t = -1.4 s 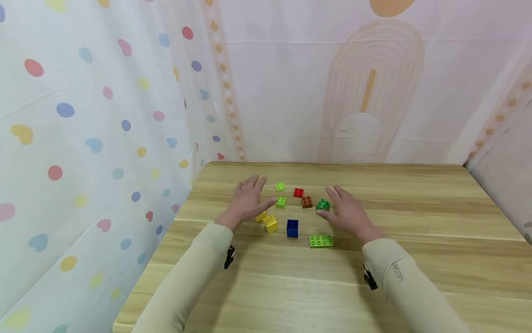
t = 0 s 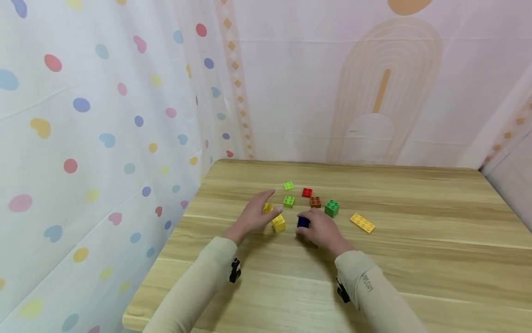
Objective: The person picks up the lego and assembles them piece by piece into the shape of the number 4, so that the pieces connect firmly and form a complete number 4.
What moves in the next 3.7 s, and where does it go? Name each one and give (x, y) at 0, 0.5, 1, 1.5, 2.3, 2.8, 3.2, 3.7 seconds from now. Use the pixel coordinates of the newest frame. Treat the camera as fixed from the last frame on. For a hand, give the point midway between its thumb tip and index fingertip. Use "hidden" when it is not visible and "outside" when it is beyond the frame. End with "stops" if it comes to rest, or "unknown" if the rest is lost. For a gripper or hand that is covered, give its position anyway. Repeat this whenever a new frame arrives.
blue square brick: (303, 223) (308, 219) (312, 216) (314, 218) (313, 222) stops
yellow square brick: (278, 224) (278, 224) (278, 224) (278, 224) (279, 222) (279, 220) (291, 209) (310, 210)
left hand: (266, 199) (267, 202) (267, 206) (266, 217) (267, 222) (267, 221) (279, 207) (298, 208)
right hand: (284, 222) (293, 216) (299, 214) (301, 215) (300, 223) stops

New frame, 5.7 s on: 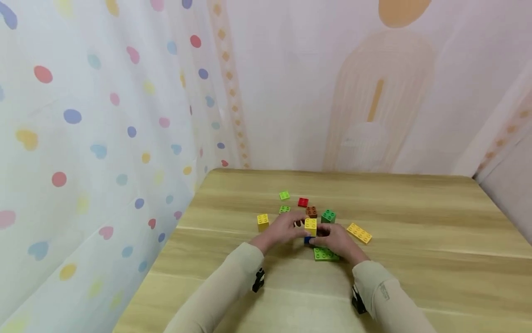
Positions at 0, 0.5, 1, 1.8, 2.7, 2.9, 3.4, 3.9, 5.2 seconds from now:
long lime green plate: (326, 254) (326, 254) (326, 254) (326, 254) (313, 253) (305, 249) (304, 218) (312, 214) (314, 218)
left hand: (299, 226) (301, 225) (292, 224) (307, 251) (295, 253) (288, 248) (287, 219) (294, 214) (297, 218)

